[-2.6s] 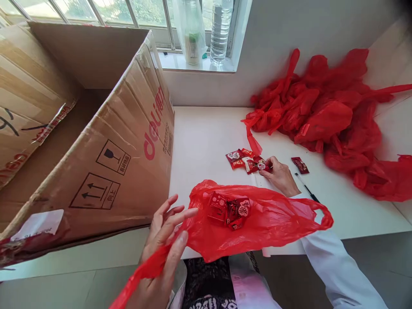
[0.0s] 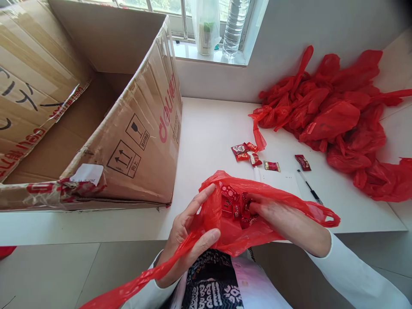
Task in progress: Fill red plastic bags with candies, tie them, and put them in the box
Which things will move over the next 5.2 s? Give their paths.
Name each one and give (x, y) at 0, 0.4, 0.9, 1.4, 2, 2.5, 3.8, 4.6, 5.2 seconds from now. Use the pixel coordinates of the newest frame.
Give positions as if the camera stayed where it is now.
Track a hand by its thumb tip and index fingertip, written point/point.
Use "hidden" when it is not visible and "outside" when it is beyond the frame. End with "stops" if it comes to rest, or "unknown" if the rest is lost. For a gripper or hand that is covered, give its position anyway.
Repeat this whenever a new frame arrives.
red plastic bag: (241, 215) (242, 215) (243, 216) (251, 213) (245, 213) (238, 214) (246, 214) (240, 211) (233, 210)
red and white candy packet: hidden (245, 205) (257, 197) (270, 163) (276, 162) (276, 162) (276, 162) (269, 162) (324, 157)
small red and gold candy: (242, 157) (242, 157) (242, 157) (242, 157) (242, 157) (242, 157) (275, 178) (218, 214) (218, 214)
left hand: (220, 228)/(212, 187) (219, 228)/(213, 189) (218, 232)/(214, 190) (217, 232)/(209, 187) (221, 227)/(212, 187) (211, 217)/(202, 182) (216, 227)/(201, 179) (214, 208)/(195, 167) (208, 218)/(194, 176)
right hand: (264, 213)/(257, 223) (261, 204)/(251, 209) (266, 197)/(259, 200) (276, 159)/(275, 159) (245, 213)/(244, 217) unknown

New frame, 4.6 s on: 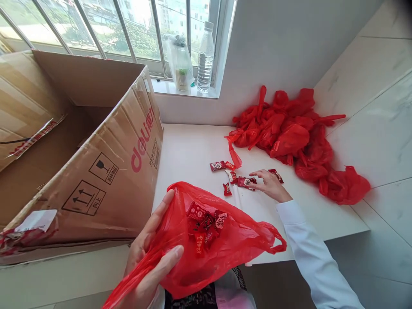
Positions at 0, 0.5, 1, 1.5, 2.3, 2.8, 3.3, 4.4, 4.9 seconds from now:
red plastic bag: (209, 240) (207, 239) (207, 241) (207, 243) (205, 247) (204, 251) (205, 247) (200, 265) (197, 271)
red and white candy packet: (247, 182) (286, 174) (290, 179) (240, 185) stops
dark red candy packet: (277, 175) (277, 175) (277, 175) (277, 175) (259, 176) (223, 185) stops
left hand: (181, 241)/(167, 198) (179, 252)/(169, 206) unknown
right hand: (249, 184)/(249, 178) (293, 175)/(296, 173) (298, 180)/(300, 178) (253, 174)/(254, 173) (260, 178)/(261, 172) (225, 184)/(222, 178) (262, 256)/(252, 250) (198, 225)/(199, 219) (197, 203)/(198, 211)

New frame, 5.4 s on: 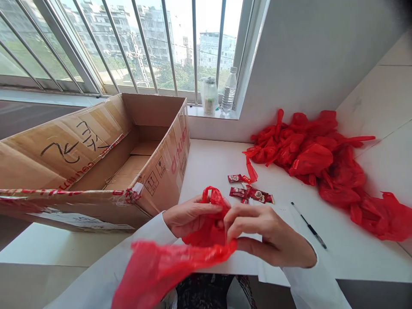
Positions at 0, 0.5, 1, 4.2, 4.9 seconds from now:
red plastic bag: (207, 232) (210, 223) (203, 231) (107, 180) (107, 180)
red plastic bag: (261, 154) (261, 154) (261, 154) (221, 175) (211, 215)
left hand: (228, 210)/(226, 212) (215, 217)/(218, 224) (204, 213)/(207, 220) unknown
right hand: (234, 237)/(231, 243) (222, 202)/(209, 199) (211, 214)/(207, 215) (235, 167)/(233, 166) (223, 208)/(223, 212)

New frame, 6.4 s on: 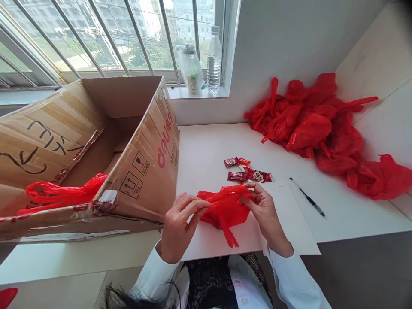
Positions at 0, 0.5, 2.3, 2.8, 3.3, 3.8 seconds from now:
red plastic bag: (225, 209) (226, 212) (228, 236) (225, 233) (219, 222) (223, 221)
left hand: (206, 208)/(211, 208) (206, 222)/(193, 190) (203, 261)/(194, 207) (204, 265)/(197, 206) unknown
right hand: (240, 195)/(241, 190) (262, 199)/(257, 199) (227, 227)/(215, 222) (243, 204)/(238, 193) (227, 214)/(215, 196) (231, 202)/(223, 191)

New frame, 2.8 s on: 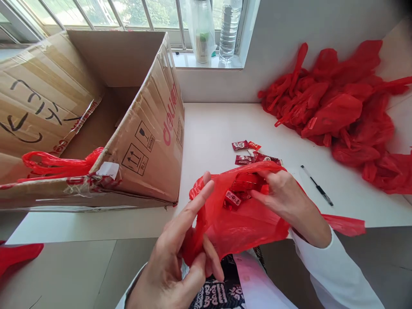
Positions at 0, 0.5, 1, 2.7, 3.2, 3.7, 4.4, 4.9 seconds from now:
red plastic bag: (235, 215) (226, 203) (233, 202) hidden (232, 195) (228, 209) (228, 206) (233, 196)
small orange-red candy: (254, 146) (254, 146) (254, 146) (255, 142) (256, 177) hidden hidden hidden
right hand: (253, 186)/(247, 175) (234, 195)/(222, 177) (239, 184)/(231, 173) (252, 141)/(254, 141) (265, 171)/(266, 169) (234, 200)/(222, 182) (256, 222)/(243, 197) (322, 189)/(304, 190)

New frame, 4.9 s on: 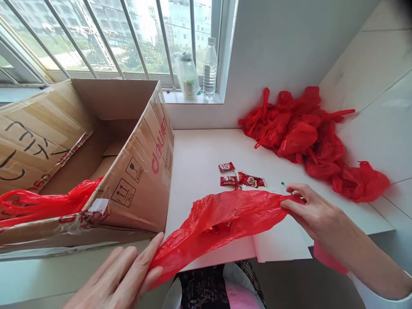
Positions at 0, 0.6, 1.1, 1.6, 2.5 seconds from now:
red plastic bag: (222, 221) (229, 234) (229, 226) (216, 244) (212, 244)
right hand: (296, 207)/(283, 209) (296, 209)/(291, 208) (245, 227)/(227, 233) (227, 210)/(219, 207) (228, 218)/(211, 209)

